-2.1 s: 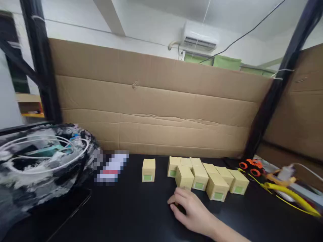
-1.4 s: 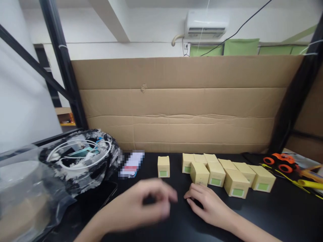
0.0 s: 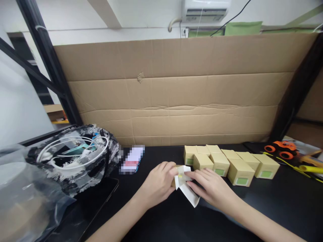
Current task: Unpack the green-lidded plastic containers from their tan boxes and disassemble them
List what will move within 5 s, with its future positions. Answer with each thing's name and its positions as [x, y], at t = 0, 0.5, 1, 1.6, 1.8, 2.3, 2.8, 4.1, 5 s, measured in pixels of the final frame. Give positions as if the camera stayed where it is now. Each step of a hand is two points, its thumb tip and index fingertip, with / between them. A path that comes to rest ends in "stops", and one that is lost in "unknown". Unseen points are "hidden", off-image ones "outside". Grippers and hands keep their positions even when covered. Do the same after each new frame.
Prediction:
tan box with green label: [182, 180] [175, 168] [165, 160] [160, 155] [159, 156] [156, 157] [159, 155] hidden [151, 154]
tan box with green label: [189, 155] [189, 155] [189, 155] [189, 155] [189, 155] [189, 155] [188, 156] [167, 148] [150, 132]
green-lidded plastic container: hidden [183, 171] [193, 172] [184, 186] stops
left hand: [175, 181]/[180, 176] [172, 174]/[179, 174] [162, 164]/[167, 159] [160, 152]/[156, 149] [156, 151]/[158, 152] [154, 152]/[148, 148] [161, 155]/[160, 153] [170, 155]/[165, 142] [153, 138]/[148, 126]
right hand: [189, 185]/[184, 178] [189, 177]/[190, 182] [191, 174]/[191, 164] [179, 179]/[169, 167] [170, 167]/[161, 161] [178, 160]/[175, 156] [187, 157]/[183, 146] [177, 150]/[173, 151] [177, 158]/[174, 148]

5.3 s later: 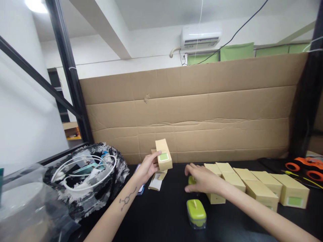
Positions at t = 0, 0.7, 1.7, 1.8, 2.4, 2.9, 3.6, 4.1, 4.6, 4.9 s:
tan box with green label: [163, 155] [162, 160] [170, 169] [169, 168] [156, 166] stops
tan box with green label: [216, 197] [216, 197] [212, 180] [211, 170] [183, 165] [183, 173] [179, 165] [176, 155] [171, 146] [172, 156]
green-lidded plastic container: hidden hidden hidden hidden hidden hidden hidden hidden [191, 159] [215, 188]
left hand: [163, 153]/[164, 154] [164, 153]/[156, 151] [170, 174]/[167, 178] [169, 169]/[167, 173] [187, 175]/[182, 150] [184, 182]/[185, 163] [180, 176]/[180, 153] [168, 164]/[183, 152] [166, 157]/[172, 143] [170, 155]/[170, 154]
right hand: [189, 189]/[185, 175] [180, 173]/[178, 169] [221, 188]/[207, 169] [219, 177]/[208, 161] [190, 173]/[187, 156] [192, 174]/[192, 160] [192, 163]/[184, 160] [186, 170]/[182, 162] [188, 155]/[186, 153] [219, 204]/[213, 183]

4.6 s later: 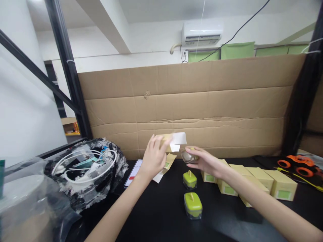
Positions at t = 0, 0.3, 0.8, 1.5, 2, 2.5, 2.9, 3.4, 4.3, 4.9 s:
tan box with green label: [171, 142] [171, 152] [187, 168] [182, 159] [174, 151] [178, 151] [175, 155] [162, 158] [158, 155] [158, 155]
tan box with green label: [208, 176] [208, 176] [208, 176] [208, 176] [208, 176] [208, 176] [208, 176] [208, 176] [190, 165] [188, 158]
green-lidded plastic container: [190, 155] [212, 182] [212, 191] stops
left hand: [166, 152]/[172, 139] [170, 151]/[169, 150] [184, 162]/[189, 160] [178, 154]/[171, 150] [176, 153]/[181, 153] [179, 152]/[184, 152] [178, 158]/[181, 155] [162, 150]/[160, 148] [189, 170]/[185, 149] [180, 162]/[186, 155]
right hand: [187, 151]/[185, 149] [215, 197]/[210, 177] [199, 178]/[191, 164] [192, 189]/[187, 179] [178, 188]/[182, 182] [188, 167]/[178, 160] [189, 175]/[177, 170] [213, 166]/[205, 159] [191, 167]/[193, 157] [192, 156]/[189, 159]

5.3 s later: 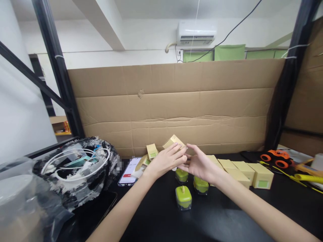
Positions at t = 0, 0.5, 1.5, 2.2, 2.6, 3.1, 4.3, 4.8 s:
tan box with green label: [174, 145] [167, 144] [159, 151] [160, 160] [151, 154] stops
tan box with green label: [212, 159] [212, 159] [212, 159] [206, 150] [180, 151] [175, 151] [173, 144] [165, 139]
green-lidded plastic container: hidden [193, 160] [196, 170] stops
green-lidded plastic container: hidden hidden hidden hidden hidden hidden [183, 162] [201, 189]
left hand: [179, 159]/[184, 158] [167, 144]/[157, 136] [163, 145]/[151, 139] [161, 152]/[158, 158] [187, 161]/[181, 138] [176, 157]/[172, 143] [171, 151]/[182, 149] [171, 141]/[166, 139]
right hand: [184, 146]/[180, 152] [189, 168]/[190, 160] [195, 151]/[191, 148] [203, 147]/[202, 142] [182, 157]/[180, 144] [187, 152]/[183, 151] [183, 150]/[180, 152] [205, 218]/[194, 187]

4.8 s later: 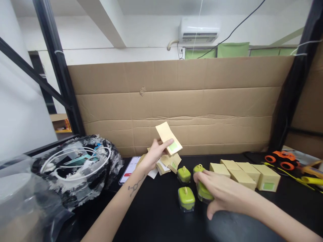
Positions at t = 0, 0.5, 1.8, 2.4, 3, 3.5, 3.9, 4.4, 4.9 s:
tan box with green label: [169, 138] [174, 148] [181, 163] [178, 169] stops
tan box with green label: [219, 169] [219, 169] [222, 171] [191, 154] [191, 156] [193, 154] [187, 143] [187, 141] [192, 151]
green-lidded plastic container: [204, 191] [206, 201] stops
green-lidded plastic container: hidden hidden hidden hidden hidden hidden [201, 161] [223, 190] [225, 191]
left hand: [174, 140]/[168, 138] [176, 144]/[176, 144] [184, 150]/[180, 151] [196, 165]/[192, 141] [194, 167]/[192, 147] [185, 155]/[195, 152] [189, 157]/[198, 156] [187, 140]/[177, 139] [189, 145]/[193, 148]
right hand: [208, 221]/[197, 188] [186, 160]/[176, 151] [225, 171]/[216, 160] [196, 161]/[198, 157] [197, 162]/[201, 155] [198, 153]/[192, 153] [200, 152]/[191, 150] [223, 203]/[222, 188] [204, 161]/[194, 157]

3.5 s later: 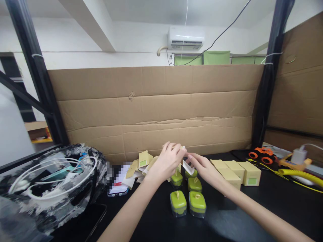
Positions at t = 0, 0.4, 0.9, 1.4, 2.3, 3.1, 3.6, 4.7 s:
tan box with green label: [183, 158] [176, 147] [176, 145] [181, 155] [162, 162] [159, 160] hidden hidden
tan box with green label: [219, 165] [219, 165] [219, 165] [218, 166] [217, 169] [190, 158] [181, 156] [176, 147]
green-lidded plastic container: hidden [190, 164] [213, 191] stops
left hand: [176, 159]/[185, 155] [180, 160]/[188, 159] [177, 144]/[167, 143] [179, 148]/[183, 151] [162, 152]/[161, 155] [191, 165]/[190, 145] [178, 160]/[181, 146] [179, 148]/[167, 144]
right hand: [188, 156]/[183, 157] [190, 155]/[182, 153] [214, 203]/[212, 189] [194, 163]/[184, 160] [214, 166]/[212, 161] [191, 165]/[190, 150] [192, 167]/[187, 162] [203, 175]/[204, 168]

